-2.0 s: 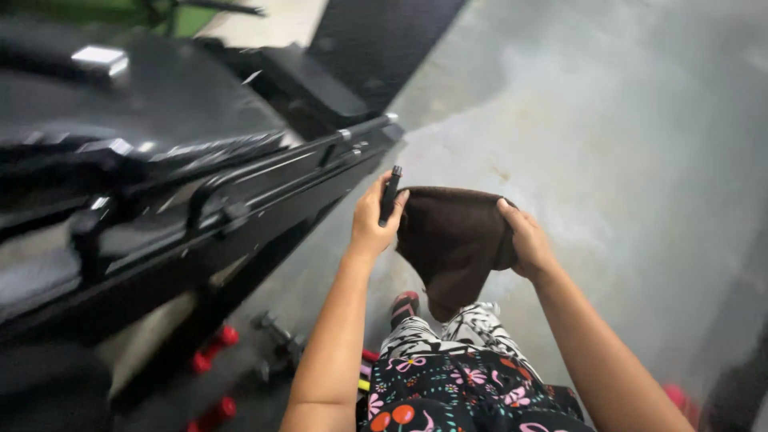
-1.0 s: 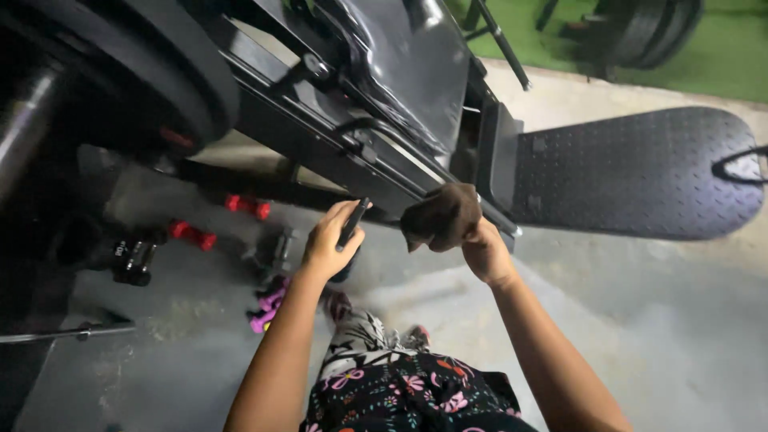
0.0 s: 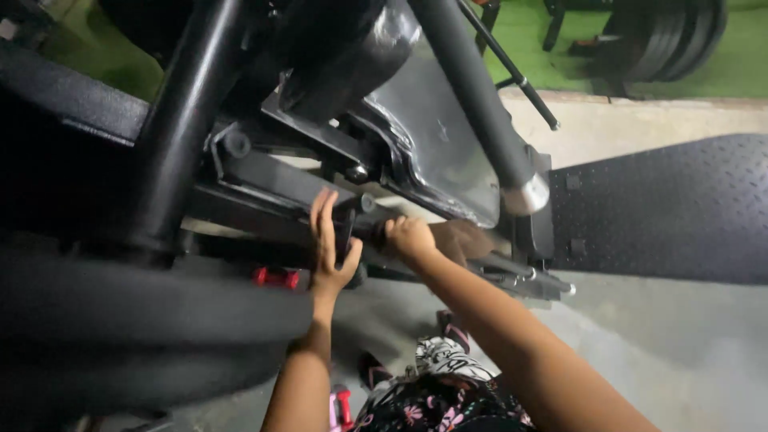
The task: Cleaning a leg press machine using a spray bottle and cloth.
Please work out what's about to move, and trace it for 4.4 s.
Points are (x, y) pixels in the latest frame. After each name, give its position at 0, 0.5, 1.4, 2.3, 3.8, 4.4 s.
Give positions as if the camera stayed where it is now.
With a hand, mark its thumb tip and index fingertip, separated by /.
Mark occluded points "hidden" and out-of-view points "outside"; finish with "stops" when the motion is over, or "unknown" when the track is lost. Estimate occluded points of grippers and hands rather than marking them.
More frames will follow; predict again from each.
black spray bottle: (347, 246) (352, 258) (353, 274) (351, 268) (349, 242) (364, 249)
brown cloth: (454, 241) (402, 282) (437, 248) (397, 225) (463, 193) (471, 242)
left hand: (355, 240)/(336, 199) (358, 254)/(345, 206) (359, 261)/(343, 216) (362, 258)/(348, 216) (361, 235)/(341, 190) (374, 235)/(357, 192)
right hand: (395, 234)/(398, 230) (380, 267)/(385, 255) (411, 233)/(408, 231) (367, 212)/(368, 209) (465, 182)/(465, 167) (425, 218)/(432, 210)

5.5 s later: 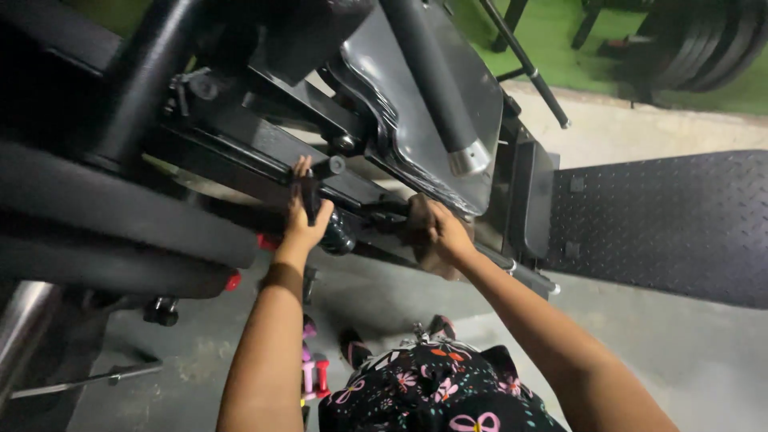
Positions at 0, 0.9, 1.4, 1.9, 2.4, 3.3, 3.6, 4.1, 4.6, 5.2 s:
black spray bottle: (326, 220) (333, 276) (334, 263) (369, 246) (368, 188) (338, 217) (346, 200) (376, 181) (371, 205) (374, 207)
brown cloth: (430, 236) (423, 165) (387, 134) (361, 162) (522, 169) (361, 42) (367, 58) (448, 30) (428, 12) (380, 28)
left hand: (329, 199)/(306, 159) (333, 245)/(319, 231) (335, 232)/(332, 234) (380, 227)/(380, 197) (377, 126)/(378, 103) (343, 183)/(339, 157) (357, 185)/(344, 157) (385, 173)/(371, 144) (384, 184)/(370, 157) (387, 189)/(377, 162)
right hand: (427, 224)/(421, 199) (340, 148)/(347, 136) (333, 157)/(324, 136) (399, 209)/(379, 186) (588, 130)/(528, 96) outside outside (362, 20)/outside (324, 43)/(306, 7) (314, 61)/(289, 28)

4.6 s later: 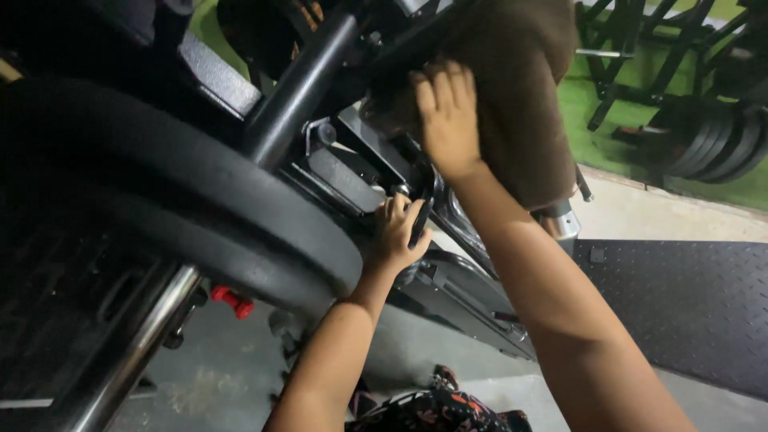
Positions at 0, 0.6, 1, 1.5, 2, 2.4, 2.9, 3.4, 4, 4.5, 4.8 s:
black spray bottle: (414, 244) (415, 246) (421, 243) (423, 254) (440, 232) (448, 245) (508, 224) (548, 214) (527, 219) (506, 206) (527, 232)
brown cloth: (518, 102) (470, 100) (482, 91) (441, 113) (527, 71) (540, 105) outside (540, 57) (499, 137) (493, 85) (532, 18)
left hand: (430, 228)/(424, 202) (431, 233)/(428, 207) (435, 234)/(434, 203) (441, 234)/(435, 205) (461, 220)/(460, 191) (469, 209)/(461, 187) (512, 178)/(525, 143) (552, 163)/(602, 70) (540, 185)/(585, 126) (523, 180)/(559, 149) (526, 217)/(566, 187)
right hand: (422, 102)/(417, 71) (405, 112)/(394, 82) (445, 112)/(439, 82) (389, 126)/(381, 120) (494, 99)/(484, 57) (605, 38)/outside outside (534, 76)/(523, 52) (472, 83)/(454, 82) (502, 67)/(481, 68) outside

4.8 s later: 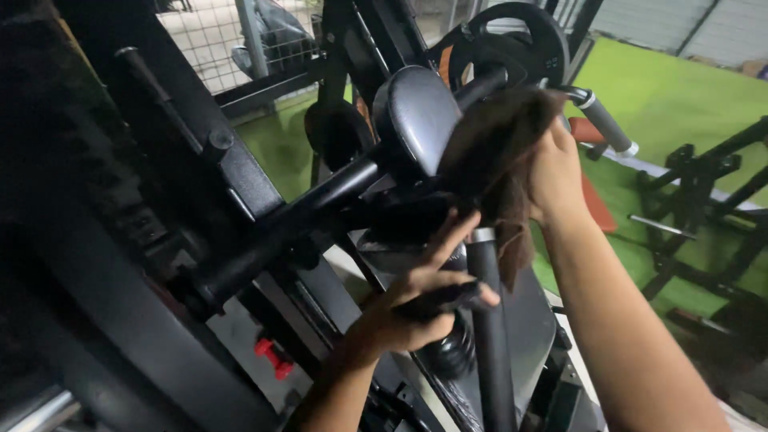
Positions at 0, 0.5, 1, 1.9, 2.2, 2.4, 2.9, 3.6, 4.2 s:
black spray bottle: (446, 330) (418, 346) (427, 345) (440, 326) (435, 326) (434, 326) (431, 306) (422, 327) (376, 359)
brown cloth: (502, 162) (465, 232) (459, 219) (547, 210) (519, 225) (521, 224) (520, 187) (579, 250) (479, 231)
left hand: (448, 317)/(485, 299) (426, 335)/(454, 297) (443, 321)/(464, 300) (451, 294)/(464, 270) (441, 293)/(460, 278) (442, 292)/(462, 276) (445, 266)/(455, 252) (441, 320)/(448, 290) (398, 359)/(411, 330)
right hand: (521, 131)/(510, 116) (434, 233)/(410, 222) (440, 206)/(424, 194) (535, 254)/(536, 216) (535, 196)/(516, 189) (531, 180)/(520, 165) (521, 208)/(513, 185) (630, 220)/(599, 213) (489, 222)/(488, 168)

